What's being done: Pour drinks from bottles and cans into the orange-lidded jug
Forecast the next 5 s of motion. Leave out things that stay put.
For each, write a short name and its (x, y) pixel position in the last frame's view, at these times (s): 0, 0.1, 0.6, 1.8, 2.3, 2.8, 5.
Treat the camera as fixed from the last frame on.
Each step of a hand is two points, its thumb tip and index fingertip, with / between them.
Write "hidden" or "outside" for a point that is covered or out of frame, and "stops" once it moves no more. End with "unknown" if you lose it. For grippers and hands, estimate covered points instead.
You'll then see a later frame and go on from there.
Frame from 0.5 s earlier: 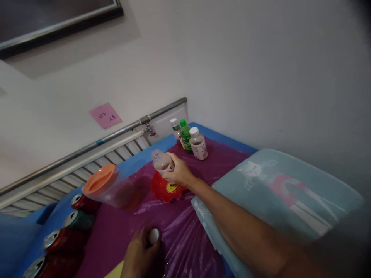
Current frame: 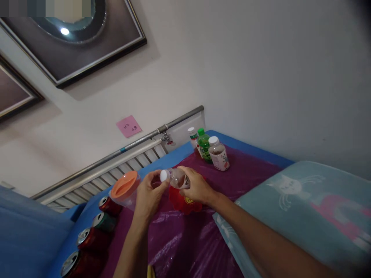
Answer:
clear wide bottle with white label: (179, 179) (178, 179) (179, 183) (231, 162) (227, 165) stops
white bottle cap: (164, 176) (164, 175) (165, 180) (226, 145) hidden hidden (226, 145)
red and gold can: outside outside outside outside outside outside (177, 183)
left hand: (168, 176)/(163, 172) (169, 176)/(164, 172) (169, 182)/(166, 178) (159, 274)/(156, 254) outside outside (114, 188)/(117, 187)
right hand: (183, 189)/(176, 169) (183, 189)/(176, 168) (183, 192)/(174, 173) (225, 163)/(232, 151) unknown

